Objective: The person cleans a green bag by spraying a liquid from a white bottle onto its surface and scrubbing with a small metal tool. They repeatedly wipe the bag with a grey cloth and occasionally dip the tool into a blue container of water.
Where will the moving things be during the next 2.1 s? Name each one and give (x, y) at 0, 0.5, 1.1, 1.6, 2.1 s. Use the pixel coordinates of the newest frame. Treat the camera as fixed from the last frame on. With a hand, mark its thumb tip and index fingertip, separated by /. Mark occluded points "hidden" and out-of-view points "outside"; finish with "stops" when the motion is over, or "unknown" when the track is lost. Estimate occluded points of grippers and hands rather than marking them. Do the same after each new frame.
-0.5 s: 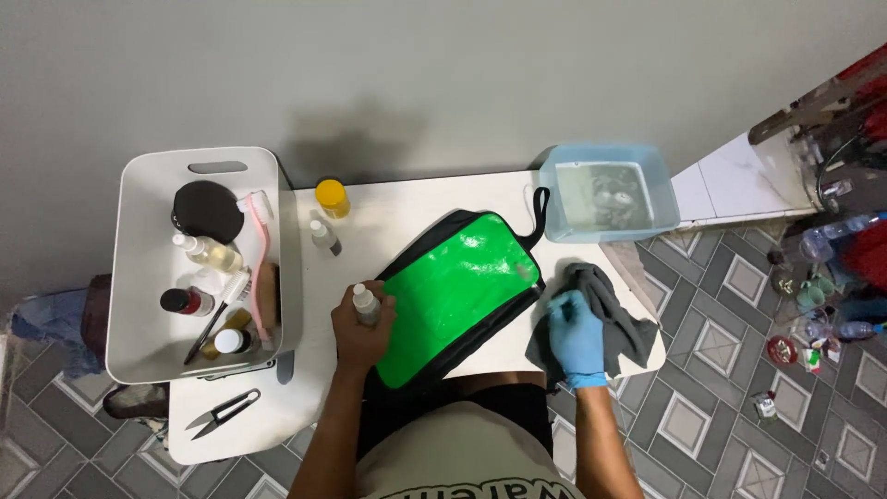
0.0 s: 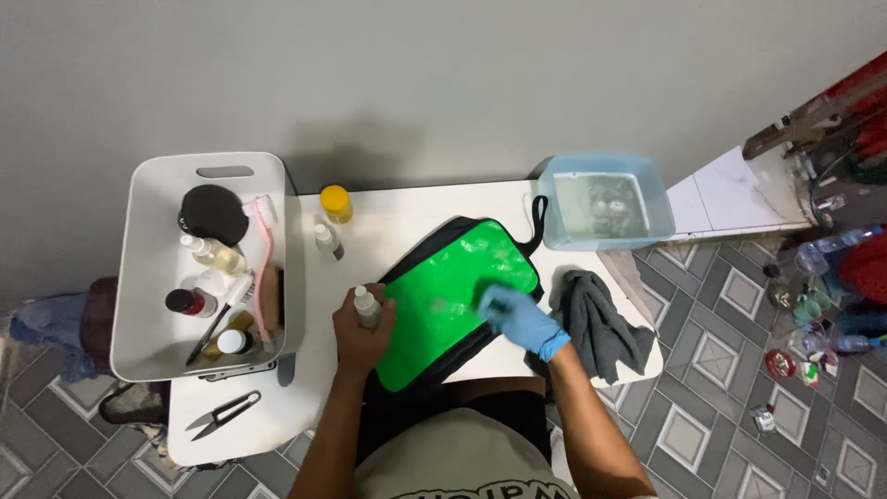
small metal tool: hidden hidden (531, 265) (514, 300) (495, 336)
right hand: (485, 307)/(489, 306) (489, 280)/(492, 276) (511, 268)/(518, 271) (532, 315)/(533, 309) (529, 336)/(529, 335)

